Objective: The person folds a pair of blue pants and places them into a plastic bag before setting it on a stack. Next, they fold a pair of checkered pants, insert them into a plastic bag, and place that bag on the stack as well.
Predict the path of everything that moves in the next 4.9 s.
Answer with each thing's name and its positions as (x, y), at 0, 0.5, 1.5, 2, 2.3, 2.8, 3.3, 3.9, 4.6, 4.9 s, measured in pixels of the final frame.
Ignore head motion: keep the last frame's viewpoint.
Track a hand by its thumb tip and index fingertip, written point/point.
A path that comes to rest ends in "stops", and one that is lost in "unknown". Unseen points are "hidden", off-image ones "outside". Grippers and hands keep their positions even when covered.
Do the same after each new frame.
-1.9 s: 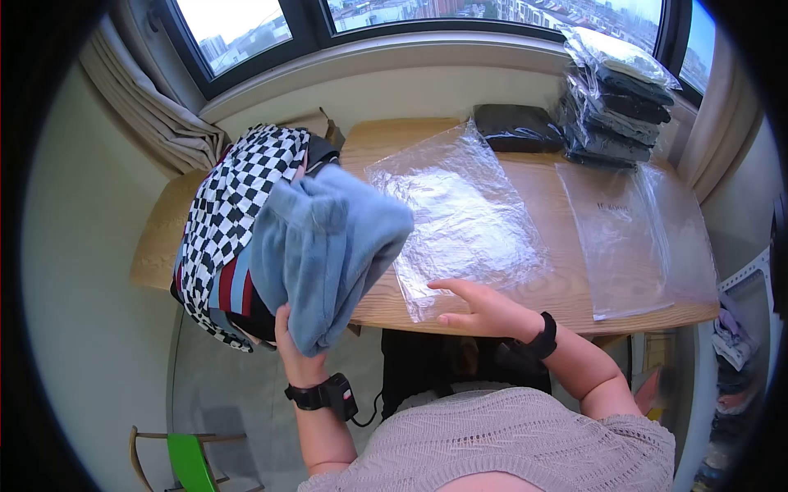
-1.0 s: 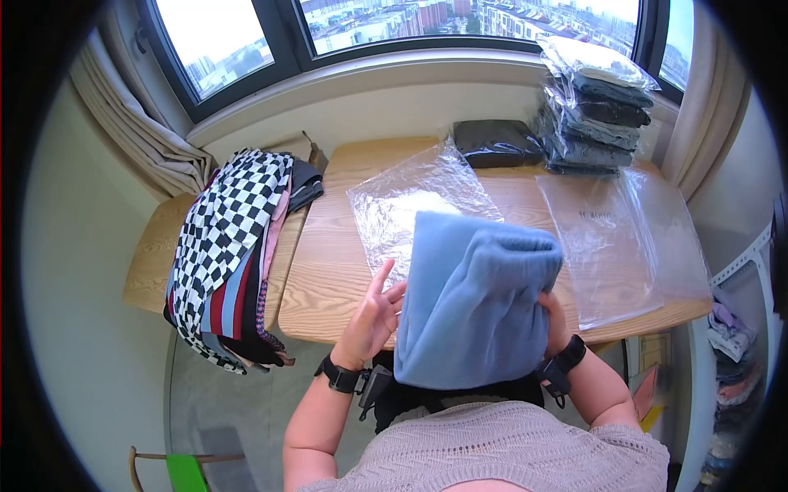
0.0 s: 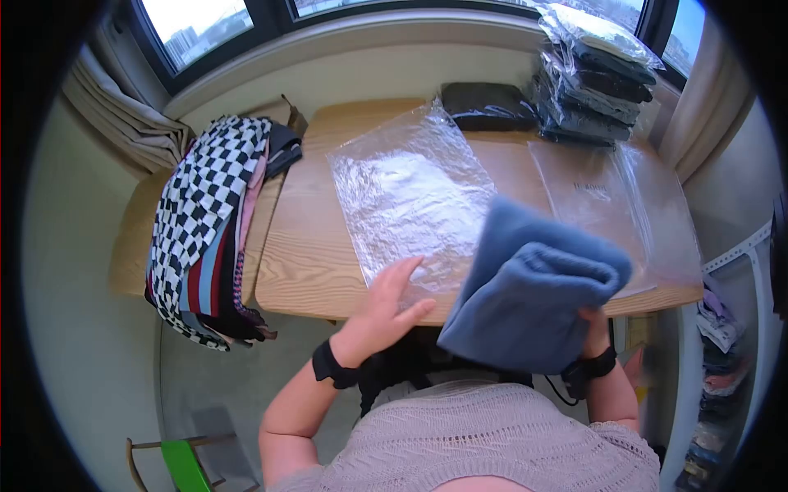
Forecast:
blue pants: (532, 289) (550, 290) (456, 304) (449, 299) (451, 301) (446, 274) (438, 278) (422, 282) (392, 247) (386, 247)
clear plastic bag: (412, 197) (412, 197) (400, 186) (386, 188) (384, 185) (377, 174) (388, 184) (360, 200) (328, 199) (322, 200)
left hand: (430, 308)/(422, 264) (408, 291)/(403, 258) (364, 277)/(385, 242) (365, 253)/(390, 241) (369, 251)/(399, 226) (376, 273)/(405, 245) (364, 288)/(341, 265) (358, 290)/(352, 266) (342, 293)/(336, 266) (336, 291)/(330, 267)
right hand: (578, 305)/(565, 277) (613, 300)/(587, 279) (478, 245)/(459, 268) (464, 243)/(450, 267) (464, 243)/(449, 267) (464, 219)/(442, 239) (476, 225)/(455, 241) (451, 253)/(441, 259) (431, 226)/(423, 215) (426, 226)/(423, 215)

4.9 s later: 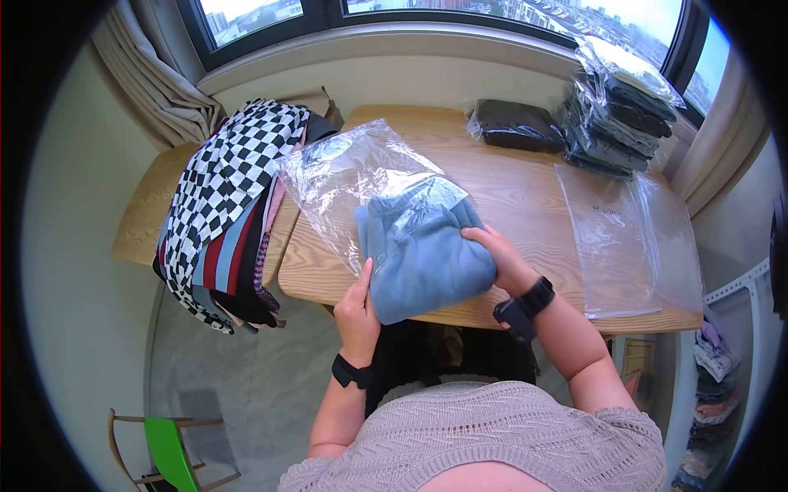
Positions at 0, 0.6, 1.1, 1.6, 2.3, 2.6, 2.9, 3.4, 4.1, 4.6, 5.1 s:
blue pants: (422, 248) (412, 249) (410, 249) (404, 238) (397, 239) (376, 210) (374, 216) (385, 234) (384, 245) (399, 231) (411, 211)
clear plastic bag: (367, 194) (356, 203) (357, 208) (359, 197) (351, 199) (353, 194) (362, 202) (368, 217) (367, 228) (389, 227) (409, 222)
left hand: (369, 285)/(369, 260) (355, 286)/(342, 275) (469, 323)/(445, 294) (459, 295)/(422, 270) (455, 294)/(420, 258) (446, 295)/(410, 261) (444, 303)/(426, 267) (445, 325)/(424, 286) (343, 310)/(328, 310) (362, 313)/(355, 327) (415, 310)/(408, 323)
right hand: (465, 232)/(460, 222) (431, 300)/(399, 266) (436, 288)/(397, 265) (438, 278)/(399, 251) (433, 268)/(390, 263) (393, 250)/(357, 241) (373, 256)/(351, 234) (423, 205)/(415, 213) (418, 228)/(406, 233) (438, 215)/(425, 218) (444, 210)/(416, 208)

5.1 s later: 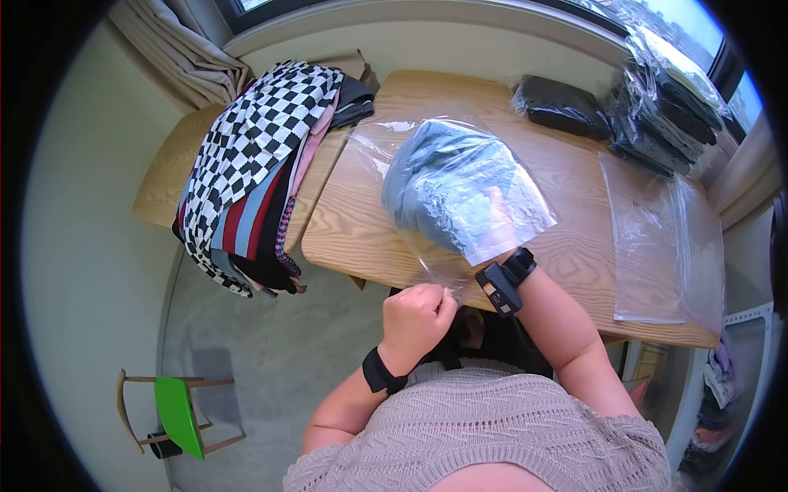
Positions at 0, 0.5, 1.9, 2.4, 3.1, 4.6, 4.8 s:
blue pants: (449, 184) (457, 165) (441, 171) (437, 172) (433, 167) (449, 224) (451, 234)
clear plastic bag: (448, 197) (475, 193) (459, 209) (461, 208) (453, 202) (450, 225) (456, 234)
left hand: (446, 292)/(437, 306) (478, 311)/(462, 322) (458, 328)/(443, 337) (452, 326)/(438, 334) (438, 268)/(438, 285) (357, 260)/(377, 278) (354, 257)/(374, 274)
right hand: (484, 186)/(455, 182) (486, 172)/(461, 167) (425, 151)/(446, 130) (398, 190)/(399, 158) (416, 200)/(431, 157) (545, 249)/(535, 264) (545, 247)/(532, 259)

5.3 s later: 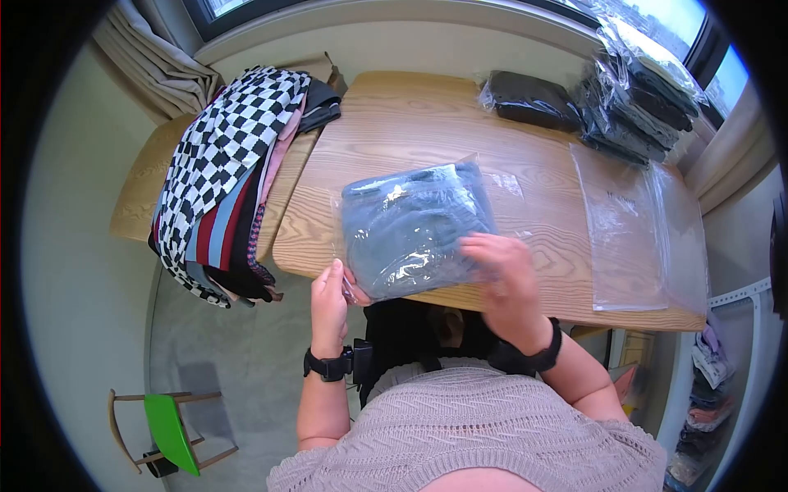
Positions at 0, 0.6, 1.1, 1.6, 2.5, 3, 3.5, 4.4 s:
blue pants: (416, 230) (408, 226) (408, 226) (408, 226) (409, 222) (405, 221) (407, 224) (410, 190)
clear plastic bag: (421, 230) (411, 225) (411, 225) (411, 225) (409, 222) (405, 221) (407, 224) (410, 190)
left hand: (334, 260)/(351, 278) (409, 260)/(408, 211) (414, 270)/(406, 214) unknown
right hand: (476, 272)/(472, 246) (429, 248)/(419, 217) (436, 254)/(416, 224) (436, 253)/(416, 224) (450, 256)/(435, 220) (451, 253)/(436, 221) (460, 267)/(443, 216) (485, 208)/(485, 149)

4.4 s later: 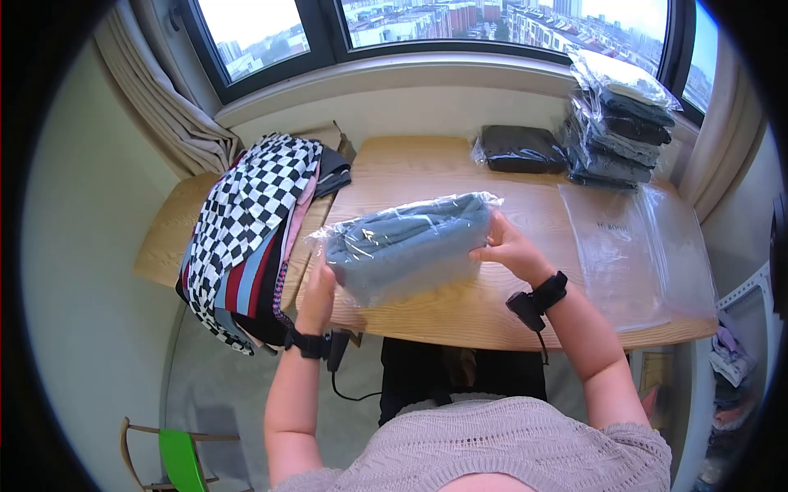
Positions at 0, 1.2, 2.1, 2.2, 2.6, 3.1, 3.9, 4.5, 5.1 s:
blue pants: (409, 246) (460, 276) (471, 263) (478, 245) (516, 119) (525, 129) (524, 136) stops
clear plastic bag: (409, 246) (457, 277) (468, 264) (476, 248) (515, 121) (525, 130) (522, 136) stops
black and white checkered pants: (246, 207) (246, 207) (246, 207) (246, 207) (246, 207) (246, 207) (246, 207) (248, 206) (274, 233)
left hand: (326, 263)/(331, 244) (409, 276)/(414, 280) (421, 281)/(431, 285) (402, 280)/(426, 286) (402, 289)/(415, 291) (411, 290)/(416, 291) (353, 271)/(355, 272) (246, 224)/(244, 228) (347, 234)/(357, 229)
right hand: (471, 255)/(469, 205) (478, 347)/(472, 333) (511, 260)/(488, 253) (521, 242)/(493, 239) (540, 119)/(521, 116) (539, 127)/(526, 144) (469, 232)/(468, 236) (469, 230)/(465, 235) (443, 251)/(432, 262)

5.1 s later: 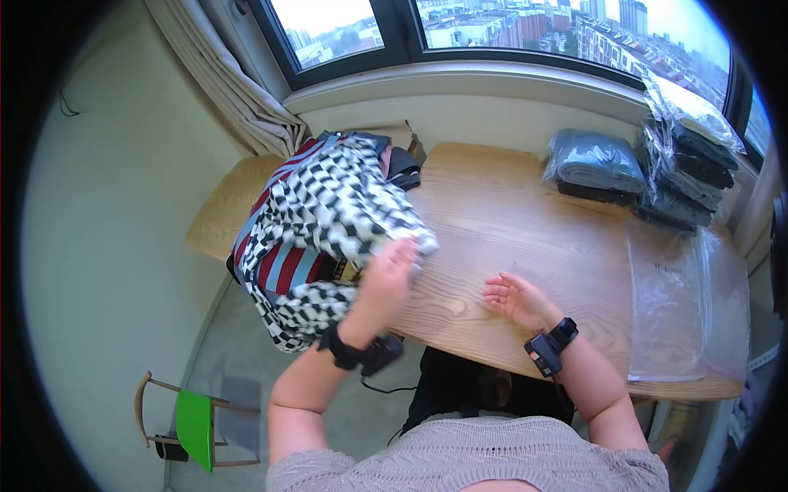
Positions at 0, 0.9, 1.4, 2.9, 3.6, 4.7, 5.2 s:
black and white checkered pants: (335, 228) (445, 327) (447, 330) (272, 327) (282, 306) (328, 336) (313, 345)
left hand: (412, 246)/(422, 241) (384, 273)/(367, 274) (352, 317)/(349, 312) (156, 348)/(156, 334) (174, 297)/(180, 293) (249, 334)/(228, 288) (245, 327)/(240, 309)
right hand: (502, 272)/(490, 282) (489, 290)/(476, 289) (471, 295)/(462, 295) (244, 247)/(249, 241) (246, 240)/(249, 250) (273, 331)/(273, 327) (303, 342)/(300, 329)

